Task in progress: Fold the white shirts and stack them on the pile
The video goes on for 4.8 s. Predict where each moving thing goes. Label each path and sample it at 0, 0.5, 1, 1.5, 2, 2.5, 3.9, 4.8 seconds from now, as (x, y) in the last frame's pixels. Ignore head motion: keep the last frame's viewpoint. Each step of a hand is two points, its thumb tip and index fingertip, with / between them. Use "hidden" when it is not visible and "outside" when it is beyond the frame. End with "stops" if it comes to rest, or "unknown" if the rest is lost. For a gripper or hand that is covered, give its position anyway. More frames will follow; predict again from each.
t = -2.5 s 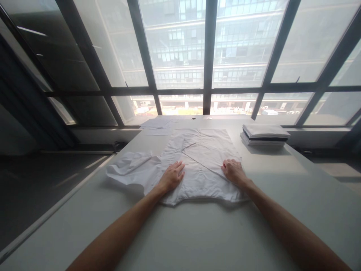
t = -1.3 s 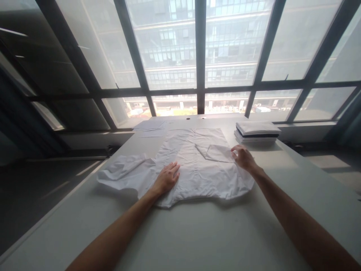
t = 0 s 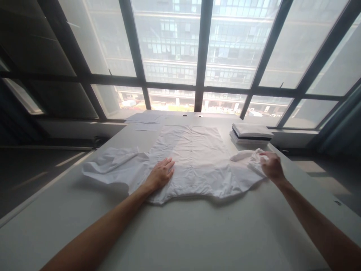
left hand: (173, 170)/(175, 163) (173, 169)/(175, 163) (182, 178)/(184, 169) (182, 176)/(180, 179) (179, 180)/(177, 181) (188, 198)/(184, 207) (184, 168)/(193, 167) (173, 163)/(183, 165)
right hand: (263, 158)/(261, 155) (234, 162)/(234, 156) (230, 170)/(228, 165) (215, 176)/(216, 179) (211, 187)/(213, 187) (216, 199)/(215, 203) (233, 162)/(216, 163) (234, 162)/(224, 162)

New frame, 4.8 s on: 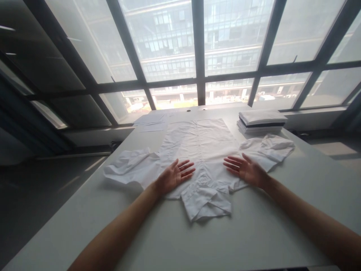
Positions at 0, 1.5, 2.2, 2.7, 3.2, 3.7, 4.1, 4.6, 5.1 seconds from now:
white shirt: (201, 158) (201, 159) (201, 162) (199, 162) (200, 161) (201, 161) (201, 161) (202, 161) (202, 166)
left hand: (180, 159)/(190, 161) (191, 177)/(191, 167) (197, 178)/(198, 167) (198, 177)/(199, 167) (197, 177)/(199, 167) (195, 176)/(197, 166) (189, 175)/(191, 164) (184, 171)/(184, 161) (185, 178)/(185, 165)
right hand: (243, 153)/(232, 154) (226, 178)/(223, 168) (218, 147)/(209, 151) (224, 144)/(221, 142) (223, 158)/(222, 154) (216, 171)/(211, 164) (222, 168)/(217, 161) (227, 161)/(226, 156) (231, 168)/(228, 160)

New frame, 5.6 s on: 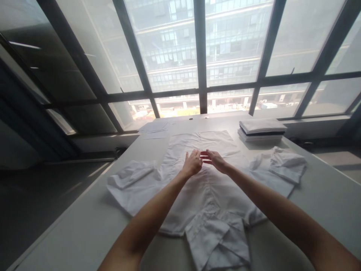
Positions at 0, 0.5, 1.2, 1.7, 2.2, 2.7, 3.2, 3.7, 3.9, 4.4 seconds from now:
left hand: (201, 160)/(202, 152) (200, 160)/(198, 153) (198, 161)/(197, 154) (185, 152)/(190, 149) (167, 150)/(169, 146) (175, 152)/(177, 149) (172, 152)/(173, 149) stops
right hand: (207, 150)/(201, 154) (242, 137)/(235, 136) (241, 143)/(237, 141) (242, 143)/(236, 143) (243, 144)/(238, 142) (248, 142)/(242, 140) stops

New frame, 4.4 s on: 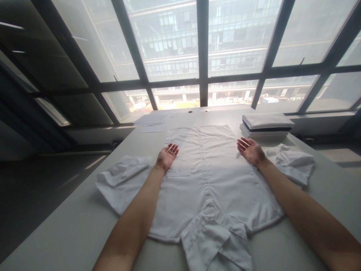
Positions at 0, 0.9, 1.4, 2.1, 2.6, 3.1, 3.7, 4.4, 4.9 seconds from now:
left hand: (169, 147)/(171, 143) (170, 148)/(169, 146) (169, 147)/(169, 145) (170, 148)/(169, 146) (170, 148)/(170, 146) (170, 148)/(170, 145) (170, 147)/(170, 145) (173, 144)/(178, 141) (180, 148)/(182, 145)

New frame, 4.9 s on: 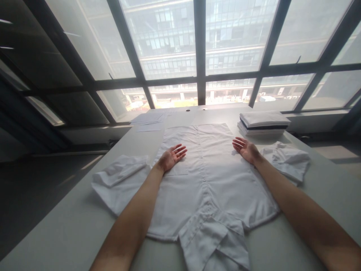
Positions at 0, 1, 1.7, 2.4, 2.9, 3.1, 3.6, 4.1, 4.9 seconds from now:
right hand: (241, 140)/(239, 137) (241, 140)/(238, 138) (241, 140)/(238, 137) (241, 140)/(239, 137) (241, 140)/(239, 137) (241, 140)/(239, 137) (241, 140)/(239, 137) (241, 140)/(239, 137) (223, 147)/(217, 148)

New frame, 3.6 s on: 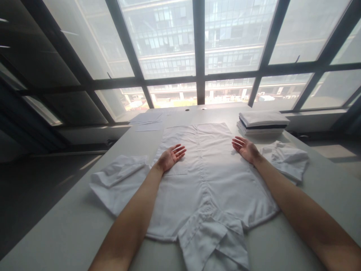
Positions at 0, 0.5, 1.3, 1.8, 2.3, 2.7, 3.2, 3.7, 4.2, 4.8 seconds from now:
right hand: (240, 139)/(238, 137) (240, 139)/(238, 136) (222, 147)/(216, 147) (241, 140)/(239, 138) (240, 140)/(239, 137) (240, 140)/(239, 137) (241, 140)/(239, 137) (240, 140)/(239, 137) (242, 139)/(240, 137) (244, 138)/(240, 137)

